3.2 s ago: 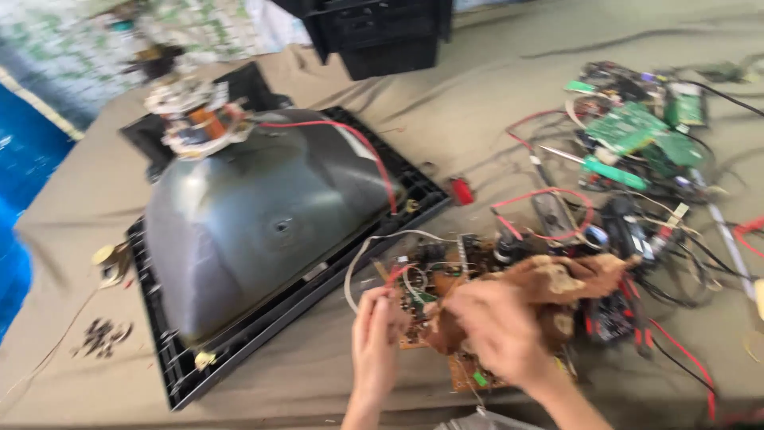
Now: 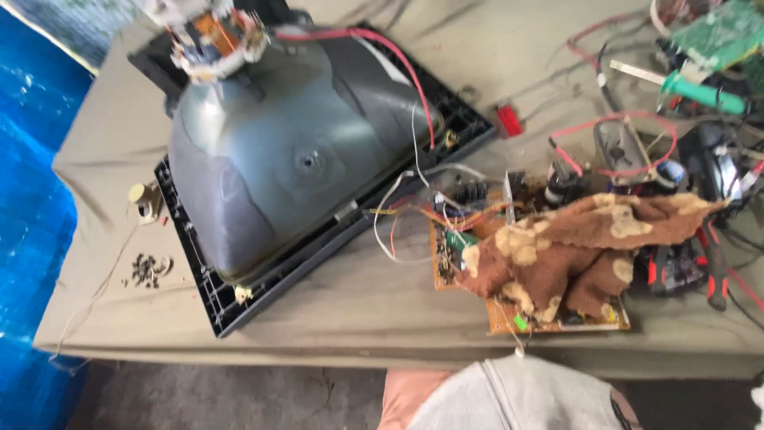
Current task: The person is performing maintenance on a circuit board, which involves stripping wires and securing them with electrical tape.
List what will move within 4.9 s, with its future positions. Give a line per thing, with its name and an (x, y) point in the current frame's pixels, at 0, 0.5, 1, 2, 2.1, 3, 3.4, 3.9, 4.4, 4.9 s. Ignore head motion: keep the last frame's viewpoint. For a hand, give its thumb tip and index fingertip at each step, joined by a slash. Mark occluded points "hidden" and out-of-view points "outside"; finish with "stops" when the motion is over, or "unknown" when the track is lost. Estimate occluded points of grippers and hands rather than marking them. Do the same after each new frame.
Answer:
brown teddy-bear print cloth: (571, 257) (571, 257) (571, 257) (455, 342) (509, 325) (581, 56) (548, 109) stops
thin orange wire: (395, 233) (395, 233) (395, 233) (395, 233) (395, 233) (415, 257) (427, 272) (465, 282) (470, 286) (478, 292)

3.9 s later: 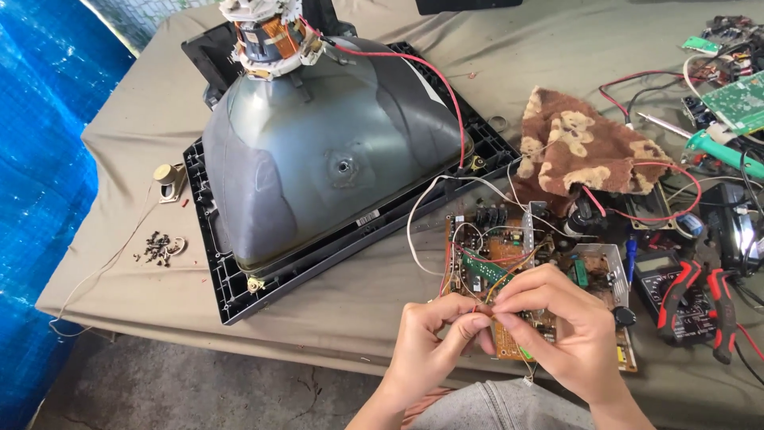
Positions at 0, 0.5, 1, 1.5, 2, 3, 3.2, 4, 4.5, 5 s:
red and black pliers: (701, 281) (701, 281) (701, 281) (701, 281) (701, 281) outside (644, 349) (539, 363) (543, 352) (538, 351)
thin orange wire: (487, 308) (491, 313) (500, 320) (507, 310) (505, 314) (502, 299) (500, 303) (521, 337) stops
left hand: (486, 314)/(493, 324) (486, 317)/(492, 303) (485, 324)/(495, 318) (496, 318)/(499, 312) (501, 323)/(507, 319) (505, 294)/(510, 297) (500, 301)/(504, 302) (500, 333)/(500, 333) (497, 328)/(494, 329) (494, 329)/(489, 331)
right hand: (502, 315)/(498, 315) (497, 318)/(498, 305) (511, 320)/(517, 319) (530, 318)/(523, 305) (521, 309)/(530, 311) outside (672, 398)/(630, 359) (534, 399)/(541, 412) (541, 392)/(550, 404) (540, 389)/(554, 411)

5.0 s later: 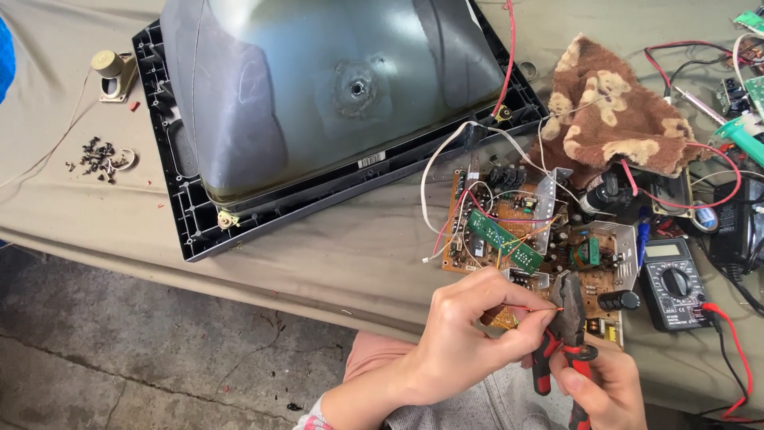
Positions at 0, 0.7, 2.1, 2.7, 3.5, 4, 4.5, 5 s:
red and black pliers: (569, 332) (558, 335) (554, 335) (552, 327) (560, 329) (565, 336) stops
thin orange wire: (554, 309) (545, 307) (537, 309) (531, 302) (540, 305) (542, 308) (548, 306) (548, 304)
left hand: (545, 311)/(541, 313) (541, 311)/(536, 311) (530, 311)/(520, 318) (525, 304)/(523, 307) (531, 309)/(524, 312) (529, 312)/(532, 311) (532, 311)/(536, 311) (536, 311)/(537, 313)
right hand: (565, 372)/(566, 390) (553, 358)/(536, 376) (546, 361)/(547, 381) (544, 354)/(534, 359) (561, 359)/(569, 393) (562, 365)/(571, 395) (568, 365)/(568, 388) (564, 359)/(561, 385)

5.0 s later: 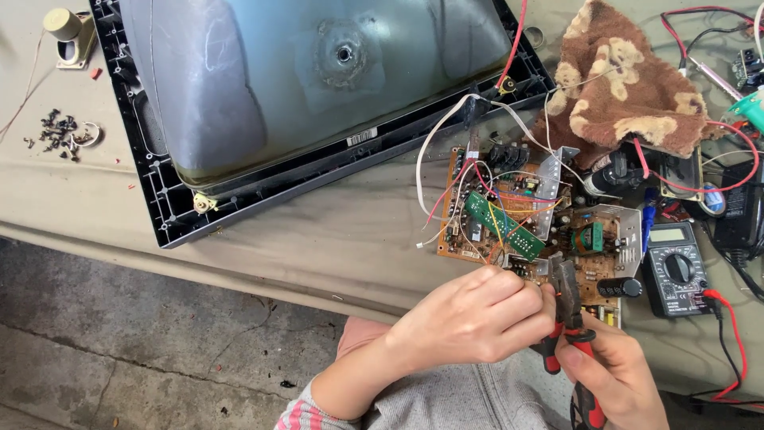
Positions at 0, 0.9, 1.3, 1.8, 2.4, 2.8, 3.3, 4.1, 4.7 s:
red and black pliers: (569, 322) (569, 327) (552, 321) (550, 321) (544, 318) (539, 317) (543, 320) (550, 319) (540, 308)
thin orange wire: (554, 295) (555, 303) (537, 296) (538, 296) (534, 298) (530, 298) (535, 298) (535, 288) (531, 277)
left hand: (542, 304)/(542, 304) (536, 300)/(542, 306) (532, 298)/(509, 309) (535, 299)/(516, 311) (533, 302)/(504, 315) (530, 303)/(497, 314) (537, 305)/(505, 311) (540, 299)/(517, 297) (565, 314)/(504, 291)
right hand: (563, 347)/(558, 372) (569, 359)/(572, 379) (553, 349)/(543, 366) (558, 349)/(565, 379) (552, 346)/(563, 375) (547, 344)/(559, 372) (554, 347)/(511, 357) (560, 341)/(518, 350) (545, 330)/(537, 359)

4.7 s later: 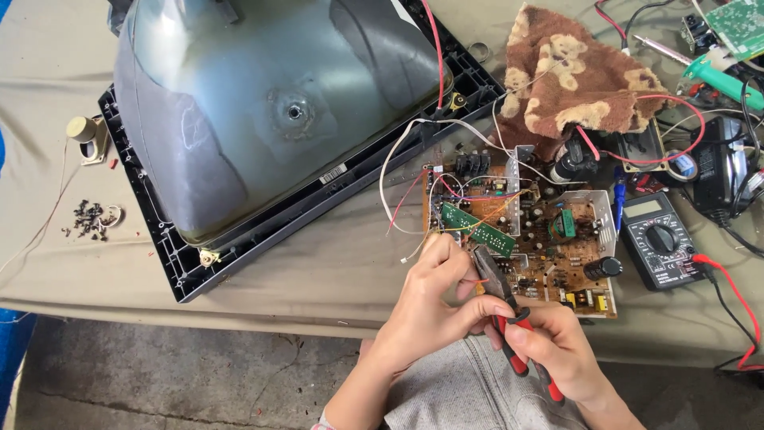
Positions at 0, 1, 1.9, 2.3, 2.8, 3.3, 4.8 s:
red and black pliers: (506, 308) (504, 308) (502, 312) (502, 309) (522, 296) (561, 294) (567, 273)
thin orange wire: (476, 282) (474, 291) (478, 294) (484, 292) (477, 275) (474, 267) (508, 307)
left hand: (509, 311)/(456, 298) (503, 306)/(442, 313) (505, 302)/(447, 323) (508, 299)/(453, 324) (494, 282)/(441, 328) (471, 286)/(481, 306) (511, 319)/(517, 332)
right hand: (511, 329)/(514, 358) (513, 335)/(525, 368) (512, 342)/(524, 368) (512, 336)/(522, 365) (526, 333)/(530, 363) (558, 324)/(548, 353) (534, 302)/(524, 301)

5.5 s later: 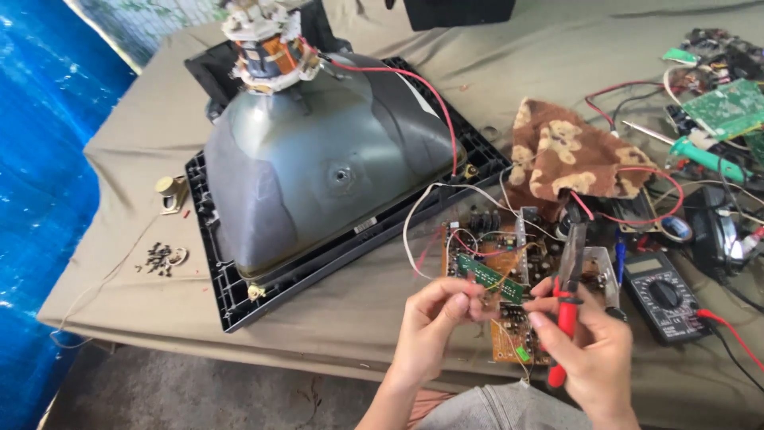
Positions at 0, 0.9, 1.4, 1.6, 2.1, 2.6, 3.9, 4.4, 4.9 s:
red and black pliers: (567, 293) (538, 314) (537, 298) (530, 301) (517, 310) (507, 314) (521, 313) (534, 332) (536, 354)
thin orange wire: (477, 294) (467, 295) (479, 300) (458, 295) (454, 294) (442, 302) (454, 299) hidden hidden
thin yellow wire: (501, 313) (481, 321) (493, 315) (488, 318) (493, 319) (481, 319) (493, 322) (484, 315) (474, 324)
left hand: (466, 295)/(479, 290) (463, 296)/(468, 291) (477, 315)/(488, 297) (474, 319)/(486, 319) (487, 321)/(498, 311) (477, 319)/(482, 317) (488, 326)/(490, 315) (480, 315)/(483, 313) (487, 322)/(485, 327)
right hand: (532, 316)/(527, 308) (502, 321)/(501, 313) (503, 319)/(501, 316) (500, 328)/(500, 323) (491, 337)/(489, 334) (481, 342)/(477, 336) (493, 339)/(489, 330) (517, 357)/(502, 360) (522, 383)/(511, 386)

